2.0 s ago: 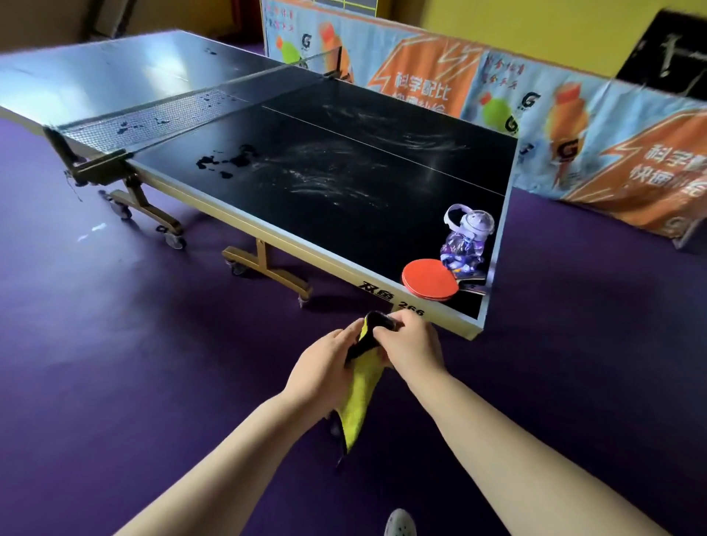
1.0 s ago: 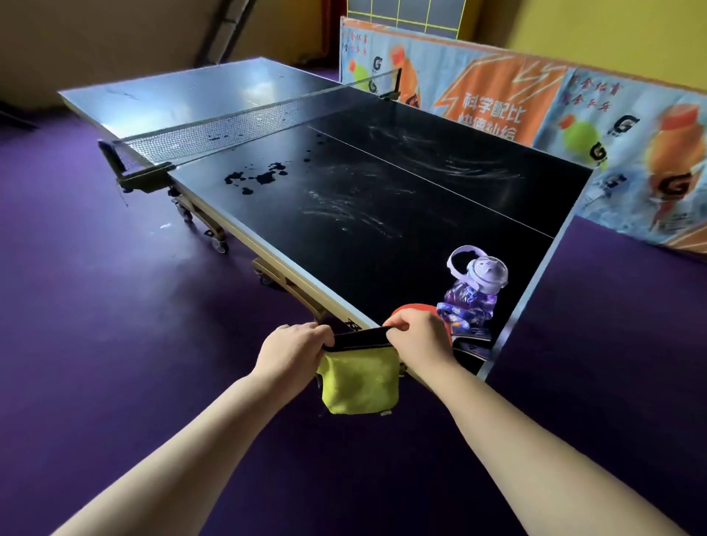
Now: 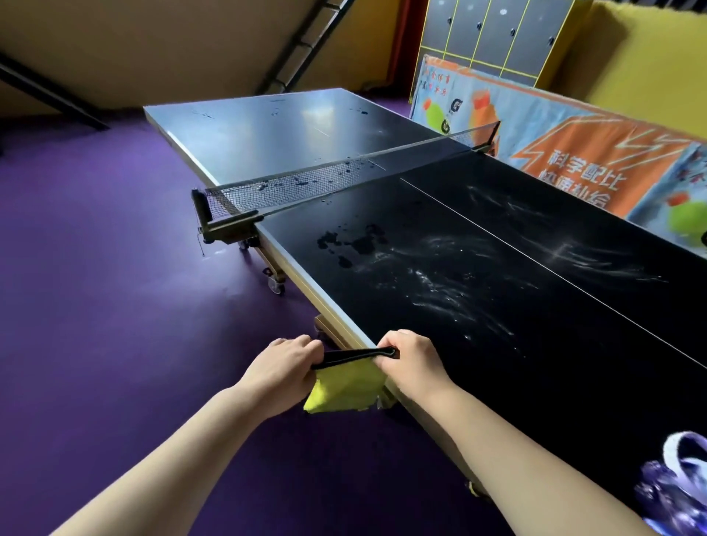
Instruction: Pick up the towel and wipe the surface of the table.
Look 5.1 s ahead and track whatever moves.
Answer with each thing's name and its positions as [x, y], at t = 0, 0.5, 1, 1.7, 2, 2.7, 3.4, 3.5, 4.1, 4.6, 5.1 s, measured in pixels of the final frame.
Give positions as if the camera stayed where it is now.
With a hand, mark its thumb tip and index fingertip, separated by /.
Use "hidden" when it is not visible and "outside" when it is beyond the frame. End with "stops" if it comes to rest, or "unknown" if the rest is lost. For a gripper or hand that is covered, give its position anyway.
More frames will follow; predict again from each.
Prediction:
yellow towel with black trim: [347, 381] [316, 291] [315, 231] [302, 207] [303, 218] [302, 222] [286, 215] [283, 216] [317, 204] [367, 188] [394, 181]
left hand: [314, 360]/[319, 357] [282, 253]/[288, 243] [291, 207]/[296, 205] [287, 192]/[298, 193] [281, 216]/[291, 220] [288, 219]/[287, 212] [249, 206]/[253, 204] [250, 207]/[254, 205] [297, 205]/[299, 199] [350, 201]/[347, 180] [351, 210]/[357, 192]
right hand: [374, 358]/[381, 359] [339, 256]/[340, 256] [336, 222]/[335, 216] [327, 207]/[325, 205] [311, 225]/[315, 229] [325, 214]/[324, 210] [267, 214]/[282, 209] [261, 216]/[274, 212] [298, 206]/[307, 198] [353, 189]/[361, 180] [382, 180]/[389, 172]

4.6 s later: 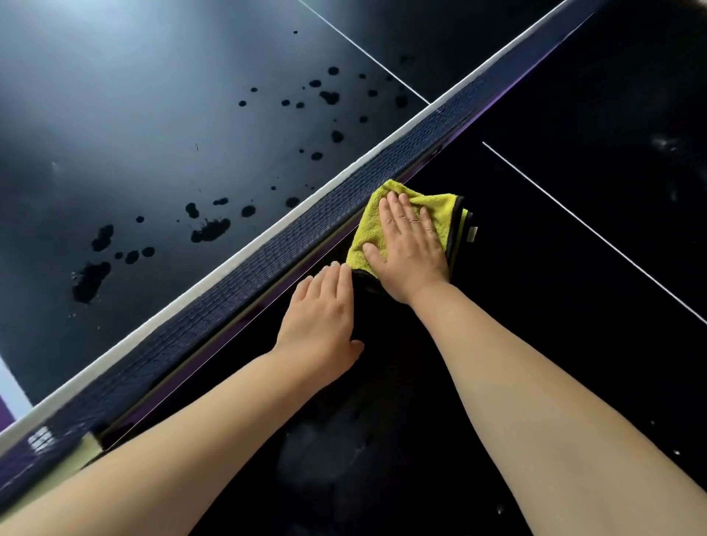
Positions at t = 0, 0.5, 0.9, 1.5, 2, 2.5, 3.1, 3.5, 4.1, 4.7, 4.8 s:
yellow towel with black trim: [409, 232] [479, 172] [508, 192] [436, 334] [283, 483] outside [433, 456] [545, 309] [633, 290] [561, 496] [528, 534]
left hand: [366, 332]/[348, 251] [368, 325]/[380, 255] [375, 334]/[383, 258] [360, 364]/[360, 316] [195, 526]/[206, 476] outside [416, 476]/[412, 389] [507, 394]/[504, 335] [518, 409]/[518, 353] [440, 496]/[459, 463] [401, 528]/[421, 492]
right hand: [367, 242]/[388, 195] [444, 173]/[463, 136] [475, 194]/[489, 160] [394, 344]/[406, 292] [221, 517]/[243, 428] outside [399, 493]/[399, 412] [510, 330]/[518, 275] [601, 302]/[602, 261] [529, 520]/[516, 444] outside/[483, 481]

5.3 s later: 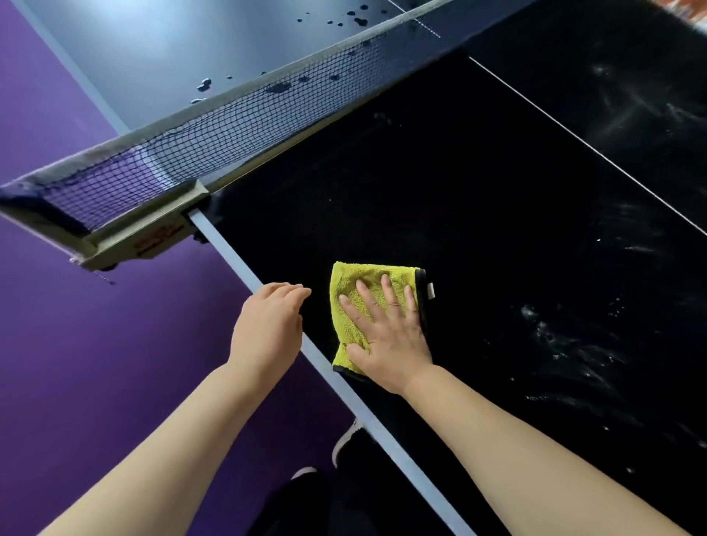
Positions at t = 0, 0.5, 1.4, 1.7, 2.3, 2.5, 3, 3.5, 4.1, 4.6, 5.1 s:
yellow towel with black trim: [378, 320] [371, 393] [488, 339] [545, 268] [603, 190] [617, 188] [641, 220] [614, 311] [517, 472] outside [603, 434]
left hand: [288, 326]/[302, 296] [334, 395]/[348, 348] [453, 324]/[480, 286] [502, 279]/[510, 238] [573, 281]/[575, 237] [568, 283]/[574, 238] [565, 287]/[570, 243] [544, 311]/[568, 278] [462, 448]/[488, 403] [483, 526]/[506, 483] [575, 422]/[580, 386]
right hand: [348, 341]/[341, 293] [352, 422]/[337, 368] [449, 340]/[464, 290] [513, 267]/[526, 226] [577, 181]/[598, 154] [593, 177]/[612, 151] [619, 216]/[627, 186] [584, 307]/[587, 268] [460, 480]/[481, 407] outside/[494, 483] [579, 452]/[568, 391]

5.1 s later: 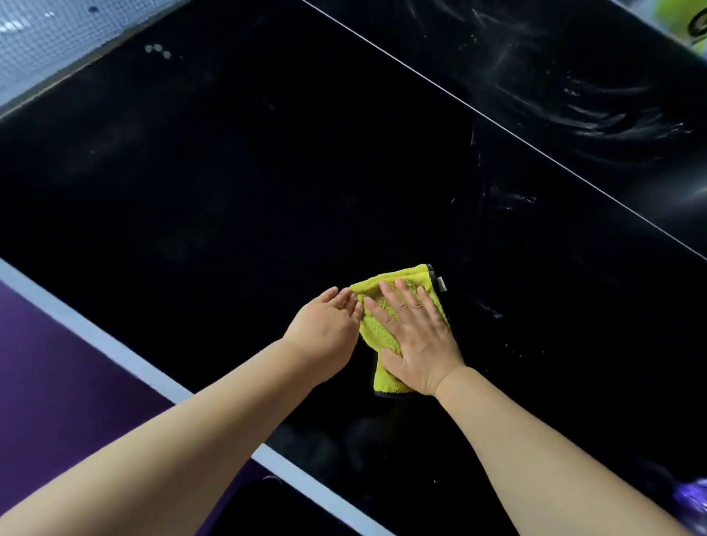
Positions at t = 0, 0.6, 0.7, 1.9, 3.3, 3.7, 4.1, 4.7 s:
yellow towel with black trim: [400, 327] [462, 169] [466, 152] [525, 225] [406, 533] [456, 528] [510, 395] [552, 222]
left hand: [358, 322]/[369, 288] [438, 228]/[434, 183] [446, 227]/[439, 183] [451, 237]/[439, 191] outside/[372, 500] outside/[422, 493] [476, 399]/[488, 359] [548, 313]/[540, 259]
right hand: [381, 349]/[368, 296] [438, 170]/[442, 134] [438, 152]/[449, 119] [500, 224]/[502, 189] outside/[364, 490] outside/[415, 481] [495, 414]/[477, 359] [534, 223]/[532, 188]

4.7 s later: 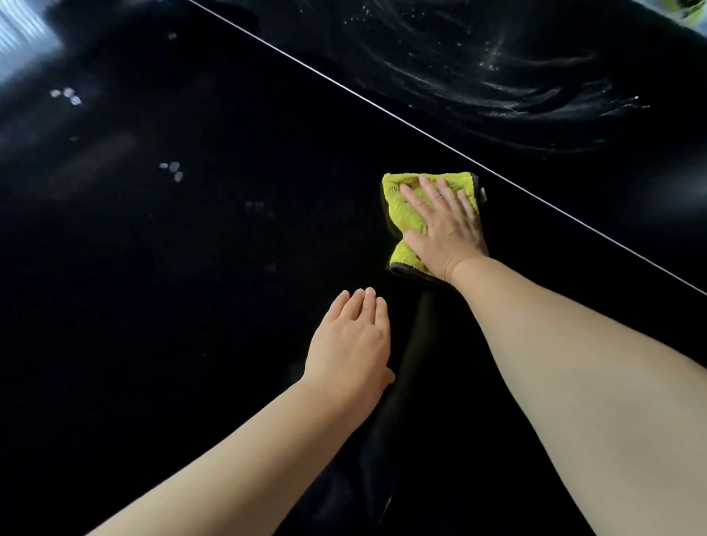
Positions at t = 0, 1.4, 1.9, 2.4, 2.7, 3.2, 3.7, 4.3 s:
yellow towel with black trim: [433, 227] [465, 369] outside outside outside outside [513, 378] [559, 274]
left hand: [399, 355]/[387, 279] [389, 391]/[387, 317] outside/[286, 506] outside outside outside [480, 490]/[461, 409] [544, 449]/[519, 365]
right hand: [410, 228]/[405, 182] [429, 369]/[434, 309] outside/[301, 507] outside outside outside/[382, 520] [467, 369]/[492, 313] [529, 274]/[531, 227]

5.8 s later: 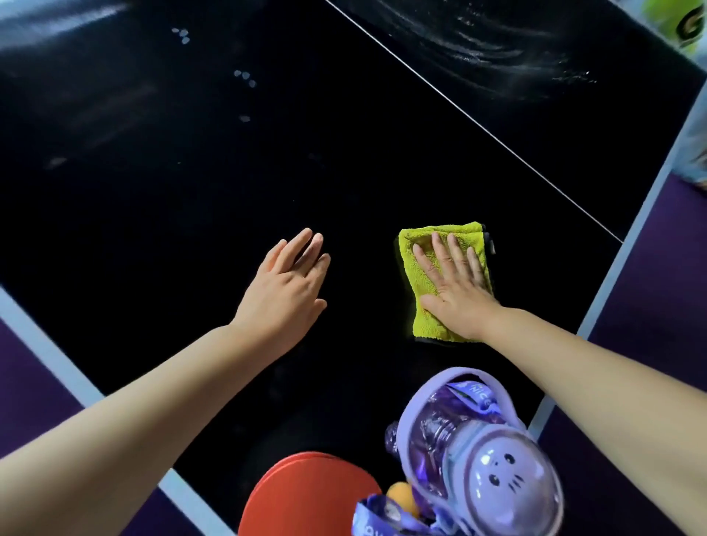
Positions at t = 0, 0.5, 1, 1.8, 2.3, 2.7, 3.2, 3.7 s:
yellow towel with black trim: [447, 282] [414, 298] [424, 294] [466, 288] [471, 283] [476, 255] [547, 173] [590, 187]
left hand: [318, 307]/[318, 255] [270, 371]/[273, 316] [355, 318]/[352, 266] [491, 310]/[477, 268] [457, 258]/[431, 224] [459, 216]/[436, 186] [542, 198]/[515, 148] [574, 209]/[555, 172]
right hand: [423, 296]/[414, 244] [397, 321]/[381, 266] [408, 319]/[380, 272] [437, 314]/[418, 271] [448, 306]/[421, 266] [458, 283]/[431, 246] [539, 191]/[507, 160] [575, 208]/[548, 177]

